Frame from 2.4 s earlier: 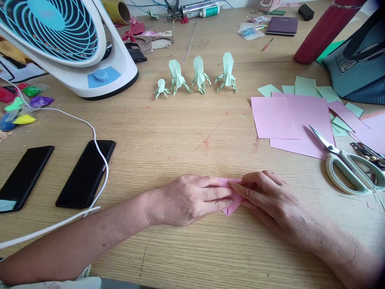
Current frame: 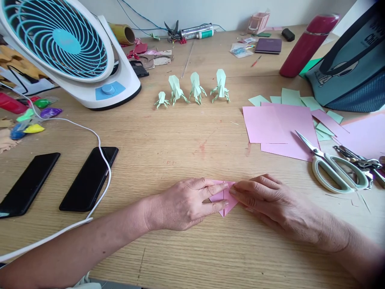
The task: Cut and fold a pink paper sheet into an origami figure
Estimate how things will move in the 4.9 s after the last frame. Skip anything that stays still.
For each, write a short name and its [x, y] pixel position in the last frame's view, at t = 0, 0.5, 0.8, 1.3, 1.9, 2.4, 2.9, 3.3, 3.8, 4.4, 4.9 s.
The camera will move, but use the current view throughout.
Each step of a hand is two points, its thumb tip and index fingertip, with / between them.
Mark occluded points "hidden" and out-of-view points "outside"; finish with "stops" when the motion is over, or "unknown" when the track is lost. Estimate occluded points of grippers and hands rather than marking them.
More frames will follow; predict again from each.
left hand: [209, 210]/[226, 207] [211, 210]/[228, 205] [210, 210]/[227, 207] [212, 213]/[232, 210] [209, 216]/[228, 211] [210, 217]/[228, 213] [213, 224]/[220, 213] [218, 195]/[217, 180] [226, 190]/[215, 181] [219, 181]/[214, 185] [219, 181]/[213, 185]
right hand: [250, 207]/[229, 195] [256, 211]/[235, 196] [258, 214]/[235, 197] [256, 216]/[235, 204] [251, 226]/[229, 207] [246, 225]/[232, 202] [239, 210]/[222, 201] [237, 209]/[222, 200] [240, 209]/[221, 201] [237, 206]/[220, 197] [235, 204]/[219, 198]

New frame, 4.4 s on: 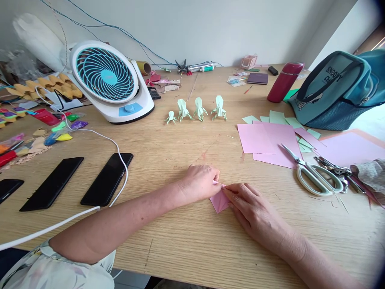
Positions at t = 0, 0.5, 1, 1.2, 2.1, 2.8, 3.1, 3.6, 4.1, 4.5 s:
left hand: [218, 183]/[214, 186] [218, 182]/[213, 186] [214, 193]/[218, 195] [215, 197]/[219, 199] [221, 209]/[222, 210] [214, 212]/[224, 211] [212, 213]/[224, 210] [211, 214]/[224, 213] [211, 214]/[223, 213] [213, 214]/[226, 215]
right hand: [233, 203]/[218, 195] [231, 201]/[218, 197] [232, 202]/[221, 192] [233, 202]/[221, 190] [234, 201]/[221, 191] [243, 212]/[225, 200] [244, 211]/[224, 201] [242, 215]/[223, 202] stops

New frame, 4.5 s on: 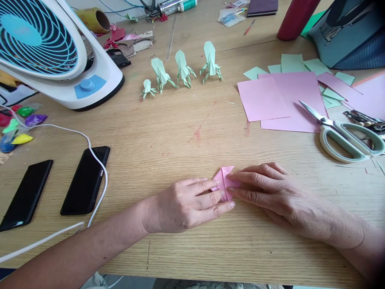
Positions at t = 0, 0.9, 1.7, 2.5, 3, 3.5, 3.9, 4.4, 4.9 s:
folded pink origami paper: [224, 182] [223, 182] [222, 184] [222, 182] [221, 184] [220, 186] [219, 187] stops
left hand: [215, 207]/[231, 206] [216, 212]/[224, 207] [205, 181]/[221, 174] [208, 182]/[223, 173] [207, 184]/[222, 175] [207, 185]/[225, 173] [206, 184]/[222, 173] [200, 185]/[221, 178] [200, 189]/[219, 179]
right hand: [251, 203]/[226, 191] [244, 217]/[219, 197] [241, 213]/[217, 198] [240, 213]/[214, 195] [239, 212]/[216, 195] [236, 203]/[213, 192] [232, 198]/[214, 185] [231, 198]/[215, 187] [228, 195]/[209, 182]

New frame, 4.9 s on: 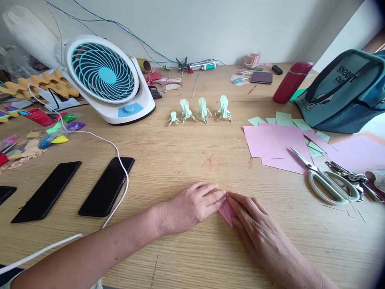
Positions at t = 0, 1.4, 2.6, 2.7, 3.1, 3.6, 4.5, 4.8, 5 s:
folded pink origami paper: [227, 210] [226, 210] [230, 206] [230, 206] [231, 212] [239, 213] [231, 207] stops
left hand: [211, 209]/[227, 202] [201, 208]/[226, 202] [221, 202]/[223, 199] [226, 203]/[222, 199] [230, 204]/[224, 203] [236, 208]/[230, 209] [233, 199]/[227, 200] [227, 197]/[226, 199] [227, 198]/[227, 201]
right hand: [236, 217]/[220, 203] [233, 218]/[222, 205] [236, 214]/[235, 200] [236, 214]/[236, 202] [236, 213]/[239, 208] [241, 209]/[253, 225] [221, 206]/[233, 220] [222, 202]/[234, 219] [221, 203]/[233, 222]

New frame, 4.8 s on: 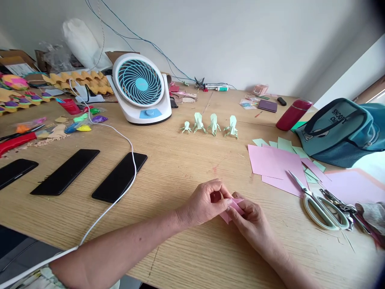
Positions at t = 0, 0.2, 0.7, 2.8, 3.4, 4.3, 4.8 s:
folded pink origami paper: [231, 209] [231, 210] [231, 210] [231, 201] [239, 200] [238, 198] [236, 193]
right hand: [225, 205]/[233, 224] [225, 206]/[233, 226] [224, 206]/[231, 225] [228, 201]/[239, 218] [236, 198]/[244, 216] [231, 205]/[238, 219] [232, 207]/[233, 219]

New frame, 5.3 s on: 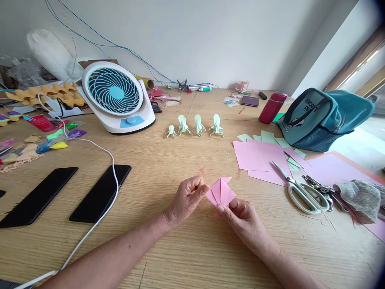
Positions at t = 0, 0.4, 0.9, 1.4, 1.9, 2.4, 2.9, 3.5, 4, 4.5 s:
folded pink origami paper: [220, 193] [218, 197] [217, 208] [215, 203] [216, 200] [212, 206] [216, 211] stops
left hand: [213, 187]/[198, 196] [223, 198]/[216, 202] [218, 204]/[215, 216] [214, 188]/[219, 200] [218, 200]/[215, 191] [213, 204]/[213, 194] [214, 207]/[216, 212] [219, 216]/[220, 215] [214, 221]/[221, 218] [212, 227]/[223, 217]
right hand: [216, 208]/[222, 220] [211, 210]/[220, 222] [228, 205]/[225, 186] [223, 203]/[225, 205] [221, 201]/[222, 200] [223, 204]/[222, 208] [224, 208]/[221, 213] [222, 213]/[221, 220] [230, 226]/[221, 221] [231, 232]/[218, 223]

